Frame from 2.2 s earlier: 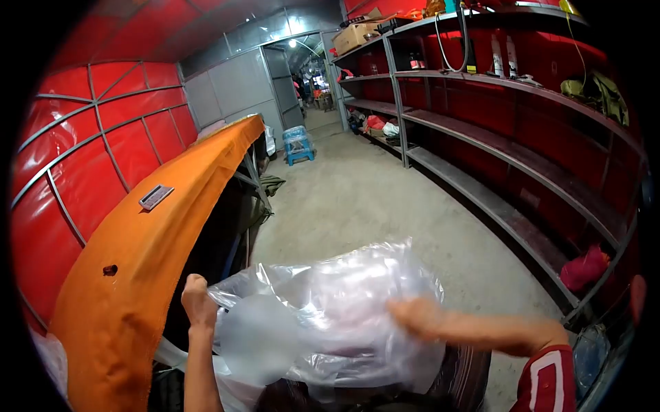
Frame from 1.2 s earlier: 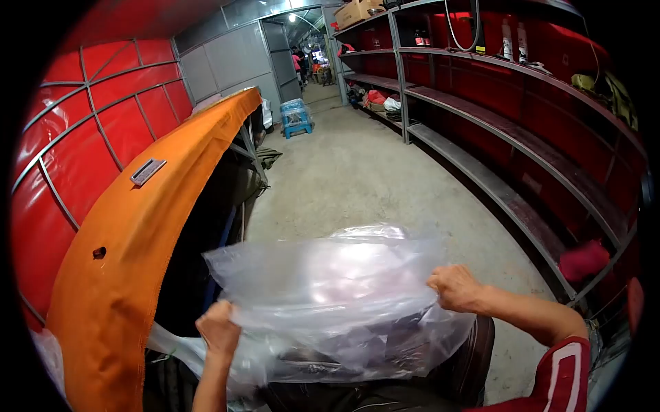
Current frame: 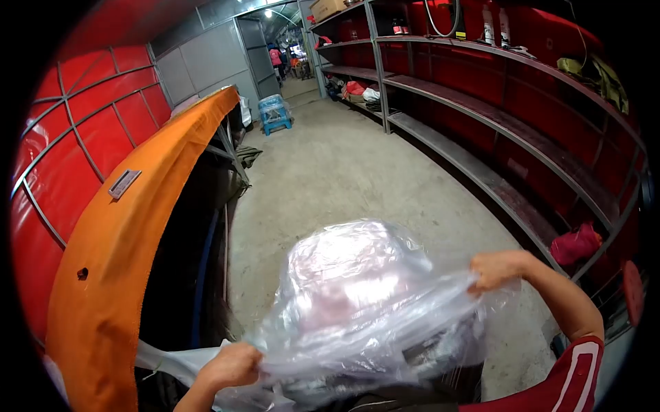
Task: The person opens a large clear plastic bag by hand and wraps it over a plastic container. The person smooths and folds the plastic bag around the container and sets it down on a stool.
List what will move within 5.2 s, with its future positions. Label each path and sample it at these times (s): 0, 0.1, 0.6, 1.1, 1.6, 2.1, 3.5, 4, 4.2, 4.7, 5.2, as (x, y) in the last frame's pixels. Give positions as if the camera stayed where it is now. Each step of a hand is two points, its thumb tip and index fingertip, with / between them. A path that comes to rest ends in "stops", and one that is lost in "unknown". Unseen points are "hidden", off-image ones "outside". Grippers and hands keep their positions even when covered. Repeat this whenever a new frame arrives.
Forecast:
large clear plastic bag: (366, 335) (366, 334) (353, 280) (352, 283) (354, 262) (354, 285) (350, 269) (346, 269) (345, 270) (343, 280) (343, 287)
pink plastic container: (353, 283) (353, 283) (353, 283) (353, 283) (353, 283) (353, 283) (353, 283) (357, 290) (356, 291) stops
left hand: (251, 365)/(252, 361) (259, 353)/(257, 350) (287, 258)/(267, 272) (282, 269)/(279, 266) (303, 262)/(298, 248) (299, 279)/(286, 269) (317, 322)/(303, 295) (298, 274)/(291, 262) (288, 265)/(292, 266) (304, 298)/(303, 291) (309, 360)/(296, 340)
right hand: (474, 287)/(464, 283) (465, 281)/(463, 280) (382, 240)/(395, 220) (378, 239)/(383, 250) (405, 281)/(401, 243) (419, 324)/(429, 276) (408, 275)/(405, 248) (392, 250)/(392, 232) stops

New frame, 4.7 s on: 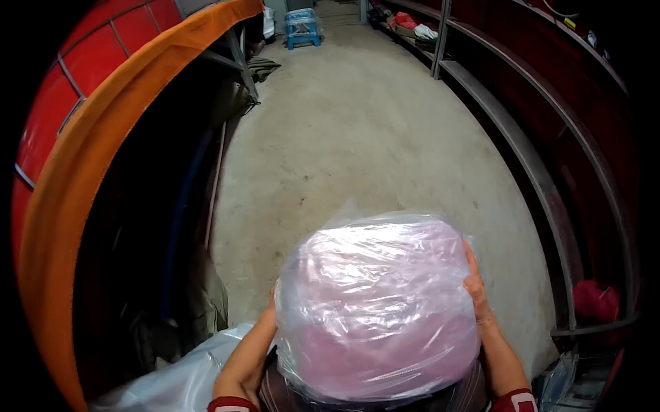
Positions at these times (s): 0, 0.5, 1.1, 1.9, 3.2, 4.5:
large clear plastic bag: (376, 306) (374, 304) (371, 306) (374, 308) (381, 302) (373, 286)
pink plastic container: (379, 309) (381, 303) (378, 306) (368, 313) (374, 307) (386, 282)
tied bundle of plastic bags: (186, 378) (186, 378) (186, 378) (186, 378) (186, 378) (176, 396)
left hand: (307, 292)/(305, 276) (302, 373)/(287, 344) (279, 312)/(271, 301) (286, 232)/(310, 245) (296, 321)/(275, 293) outside
right hand: (469, 281)/(461, 243) (466, 283)/(458, 248) (465, 277)/(458, 246) (450, 221)/(432, 232) (476, 319)/(476, 312) outside

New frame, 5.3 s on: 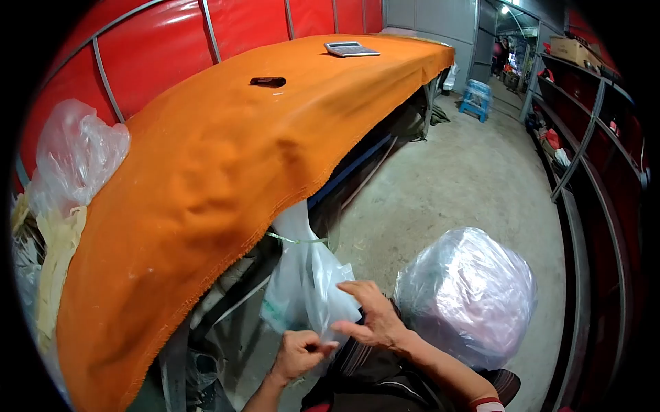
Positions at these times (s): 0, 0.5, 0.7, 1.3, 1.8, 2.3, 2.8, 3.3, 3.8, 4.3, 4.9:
large clear plastic bag: (328, 309) (355, 335) (371, 358) (441, 367) (488, 347) (491, 343) (503, 334) (503, 323) (517, 310) (502, 308) (486, 302)
tied bundle of plastic bags: (301, 273) (317, 264) (320, 270) (390, 305) (390, 305) (390, 305) (390, 305) (390, 305) (334, 264) (361, 295) (364, 288)
left hand: (334, 347)/(317, 353) (387, 368)/(370, 366) (345, 309)/(336, 285) (457, 323)/(429, 323) (489, 325)/(471, 317) (522, 311)/(516, 268) (521, 301)/(523, 291) (549, 338)/(537, 310) (405, 334)/(424, 329) (443, 357)/(462, 346) (436, 366)/(440, 362)
right hand: (336, 323)/(345, 287) (395, 331)/(391, 334) (412, 360)/(409, 364) (457, 354)/(496, 316) (549, 291)/(541, 283) (540, 283)/(533, 285) (537, 267)/(528, 282) (544, 273)/(543, 271) (611, 235)/(606, 230) (554, 273)/(550, 272) (546, 258)/(542, 251)

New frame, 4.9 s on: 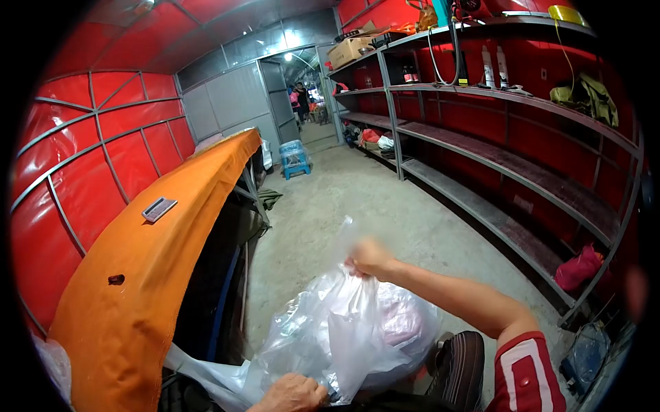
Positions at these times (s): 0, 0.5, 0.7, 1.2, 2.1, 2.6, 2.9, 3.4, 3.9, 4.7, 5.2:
large clear plastic bag: (330, 330) (332, 330) (333, 312) (342, 289) (413, 233) (437, 286) (470, 265) (454, 256) (381, 242) (358, 296) (363, 294)
tied bundle of plastic bags: (217, 378) (215, 377) (215, 379) (213, 380) (195, 367) (188, 358) (240, 385) (213, 371) stops
left hand: (314, 396)/(314, 392) (302, 390)/(310, 373) outside/(315, 389) outside/(305, 387) (327, 374)/(310, 352) (190, 353)/(211, 358) (216, 401)/(230, 403) (387, 249)/(376, 233) (294, 315)/(299, 285) (229, 284)/(229, 285) (254, 314)/(248, 305)
right hand: (352, 262)/(346, 261) (357, 274)/(357, 267) (367, 217)/(374, 209) (375, 158)/(373, 149) (455, 101)/(459, 103) (484, 121)/(499, 130) (481, 120)/(485, 115) (425, 133)/(429, 131) (481, 270)/(478, 271) (388, 375)/(383, 370) (437, 311)/(431, 304)

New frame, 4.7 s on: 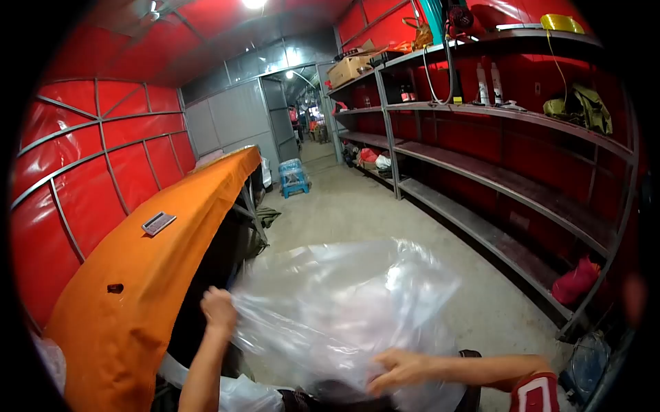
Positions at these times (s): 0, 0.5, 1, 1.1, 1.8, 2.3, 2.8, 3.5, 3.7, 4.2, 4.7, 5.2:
large clear plastic bag: (345, 314) (350, 312) (340, 304) (345, 315) (348, 342) (336, 319) (350, 360) (356, 330) (360, 341) (354, 321) (360, 339) (362, 332)
left hand: (223, 299)/(223, 300) (247, 328)/(241, 320) (282, 371)/(262, 353) (267, 354)/(250, 334) (248, 356)/(238, 338) (229, 310)/(238, 291) (243, 360)/(244, 354) (300, 308)/(286, 324) (303, 326)/(296, 337) (311, 314)/(310, 307) (298, 316)/(301, 319) (321, 327)/(306, 302)
right hand: (371, 390)/(368, 385) (423, 329)/(418, 323) (454, 292)/(444, 286) (448, 314)/(446, 312) (445, 290)/(447, 288) (434, 263)/(429, 263) (446, 321)/(452, 319) (379, 281)/(394, 278) (387, 291)/(394, 298) (401, 319)/(398, 281) (449, 341)/(450, 337) (404, 366)/(423, 334)

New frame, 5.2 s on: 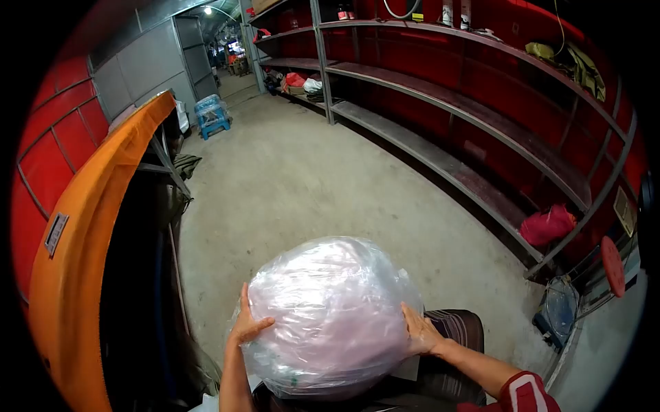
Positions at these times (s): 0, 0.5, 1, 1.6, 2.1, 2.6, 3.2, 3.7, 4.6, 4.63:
large clear plastic bag: (330, 316) (325, 319) (324, 314) (320, 299) (327, 298) (317, 289) (319, 306) (304, 290) (310, 304) (313, 304)
pink plastic container: (332, 319) (329, 321) (328, 318) (324, 305) (329, 307) (329, 317) stops
left hand: (275, 323)/(245, 285) (273, 366)/(247, 339) (276, 374)/(257, 358) (246, 310)/(242, 295) (251, 284)/(258, 291) (281, 314)/(267, 296) (299, 341)/(279, 310) (276, 286)/(268, 265) (269, 311)/(249, 299) (271, 315)/(249, 302)
right hand: (393, 350)/(406, 303) (392, 345)/(391, 333) (397, 347)/(388, 330) (362, 233)/(355, 236) (358, 239)/(350, 244) (385, 289)/(379, 270) (413, 305)/(413, 302) (325, 288)/(334, 255) (329, 284)/(338, 250) (336, 277)/(345, 247)

